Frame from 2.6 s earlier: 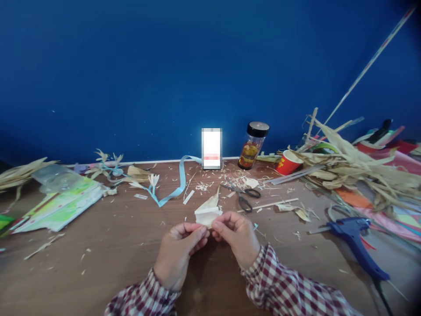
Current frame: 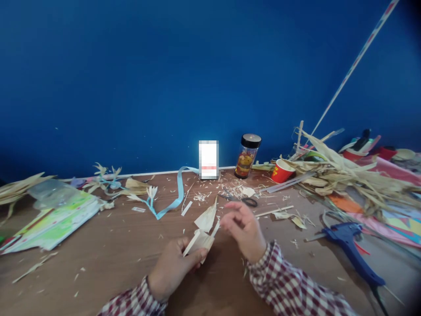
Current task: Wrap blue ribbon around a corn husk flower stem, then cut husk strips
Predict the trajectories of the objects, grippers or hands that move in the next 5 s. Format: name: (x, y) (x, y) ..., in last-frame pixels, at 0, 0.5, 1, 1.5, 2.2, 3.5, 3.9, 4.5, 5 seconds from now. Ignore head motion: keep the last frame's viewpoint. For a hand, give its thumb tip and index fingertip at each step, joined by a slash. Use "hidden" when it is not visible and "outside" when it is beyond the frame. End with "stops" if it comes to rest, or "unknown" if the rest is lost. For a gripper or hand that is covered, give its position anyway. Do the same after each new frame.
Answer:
black-handled scissors: (242, 200) (235, 202) (239, 202) (225, 214) (194, 259) (197, 256) (198, 256) (201, 255) (200, 264)
wide rectangular corn husk piece: (200, 243) (183, 225) (177, 223) (166, 218) (162, 218) (165, 218) (164, 219) (162, 219) (140, 211)
left hand: (209, 249)/(202, 259) (193, 228)/(191, 231) (187, 224)/(186, 224) (175, 218)/(174, 219) (170, 217)/(169, 221) (173, 219)/(172, 222) (174, 219)/(172, 223) (171, 219)/(169, 223) (151, 211)/(149, 210)
right hand: (225, 218)/(227, 207) (240, 208)/(244, 208) (247, 207)/(246, 209) (222, 224)/(220, 209) (200, 271)/(190, 267) (201, 268)/(190, 263) (199, 265)/(191, 262) (202, 257)/(194, 259) (216, 280)/(204, 261)

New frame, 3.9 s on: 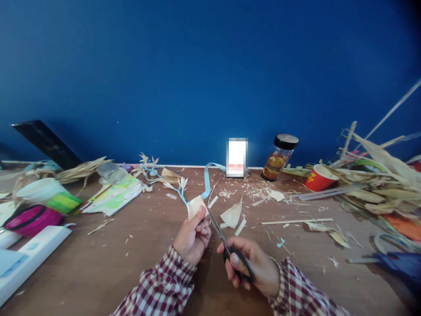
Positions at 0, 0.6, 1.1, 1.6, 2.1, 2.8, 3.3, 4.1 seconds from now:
black-handled scissors: (227, 247) (230, 246) (226, 255) (226, 262) (229, 277) stops
wide rectangular corn husk piece: (196, 207) (194, 207) (177, 197) (211, 212) (214, 217) (206, 211) (217, 218) (226, 233)
left hand: (204, 208)/(203, 212) (202, 208)/(200, 211) (185, 198)/(184, 197) (219, 218)/(216, 219) (222, 221)/(221, 226) (214, 214)/(212, 217) (219, 219)/(216, 211) (219, 223)/(221, 219)
right hand: (229, 255)/(219, 251) (233, 248)/(222, 249) (242, 274)/(230, 253) (244, 289)/(226, 256) (234, 252)/(240, 262) (244, 232)/(250, 237) (245, 219)/(237, 216) (231, 225)/(231, 223)

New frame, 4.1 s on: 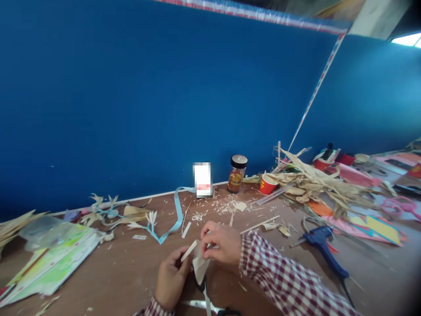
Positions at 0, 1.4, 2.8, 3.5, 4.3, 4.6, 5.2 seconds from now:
left hand: (193, 254)/(195, 248) (175, 245)/(176, 238) (189, 241)/(195, 239) (180, 246)/(186, 239) (181, 261)/(187, 257) (193, 256)/(197, 255) (192, 259)/(198, 250)
right hand: (204, 255)/(203, 253) (205, 223)/(202, 223) (218, 223)/(215, 222) (212, 238)/(209, 235) (218, 255)/(214, 258) (212, 256)/(209, 256) (211, 250)/(210, 255)

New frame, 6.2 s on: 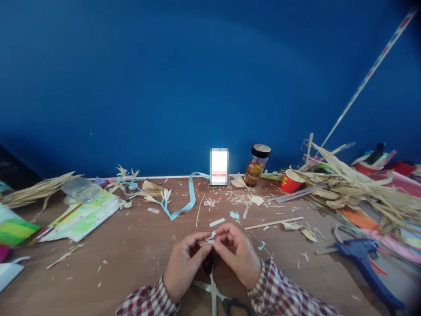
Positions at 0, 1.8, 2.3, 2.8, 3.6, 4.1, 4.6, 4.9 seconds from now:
narrow corn husk strip: (211, 237) (190, 220) (192, 221) (193, 221) (205, 236) (202, 228) (198, 225) (198, 225)
thin wooden stick: (274, 223) (274, 223) (274, 223) (274, 223) (274, 223) (274, 223) (252, 210) (237, 202)
left hand: (210, 245)/(212, 237) (189, 227)/(186, 223) unknown
right hand: (217, 243)/(216, 236) (316, 227)/(309, 223) (361, 234)/(354, 235) (258, 223)/(258, 222) (217, 230)/(218, 229) (221, 240)/(219, 241) unknown

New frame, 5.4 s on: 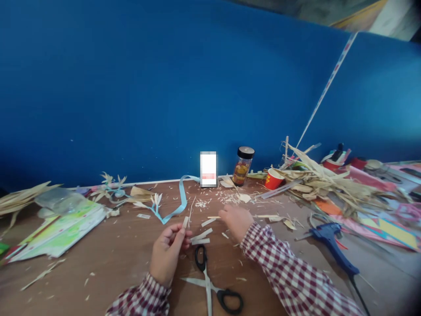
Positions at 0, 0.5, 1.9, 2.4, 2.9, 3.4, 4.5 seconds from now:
narrow corn husk strip: (185, 223) (191, 225) (203, 240) (204, 243) (197, 229) (206, 236) (203, 236)
thin wooden stick: (240, 217) (219, 222) (208, 216) (205, 222) (212, 210) (204, 226) (204, 225)
left hand: (187, 229)/(185, 226) (189, 230)/(189, 228) (205, 240)/(206, 243) (206, 243)/(206, 252) (198, 237)/(199, 242) (205, 244)/(206, 252) (204, 243)/(204, 250)
right hand: (225, 217)/(223, 220) (214, 221)/(210, 220) (208, 237)/(204, 239) (207, 239)/(201, 242) (219, 220)/(217, 208) (208, 243)/(203, 230) (206, 238)/(204, 248)

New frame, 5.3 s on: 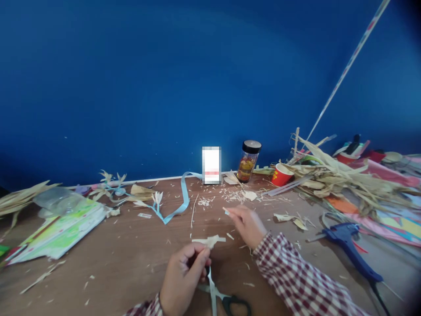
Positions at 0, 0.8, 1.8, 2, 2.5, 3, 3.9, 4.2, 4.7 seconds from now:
narrow corn husk strip: (212, 242) (206, 241) (208, 233) (212, 237) (207, 234) (211, 236) (208, 235) (205, 229) (215, 243)
thin wooden stick: (227, 211) (208, 236) (207, 238) (207, 244) (223, 213) (207, 239) (221, 218) (207, 240) (226, 211)
left hand: (210, 248)/(211, 253) (204, 241)/(199, 243) (210, 245)/(211, 258) (211, 248)/(211, 262) (206, 245)/(210, 258) (211, 247)/(212, 257) (205, 247)/(210, 253) (205, 242)/(208, 251) (212, 252)/(214, 262)
right hand: (229, 215)/(221, 215) (212, 238)/(206, 240) (210, 240)/(210, 245) (210, 247)/(205, 245) (226, 216)/(222, 209) (210, 241)/(211, 251) (223, 220)/(218, 216) (211, 240)/(206, 234) (226, 215)/(223, 219)

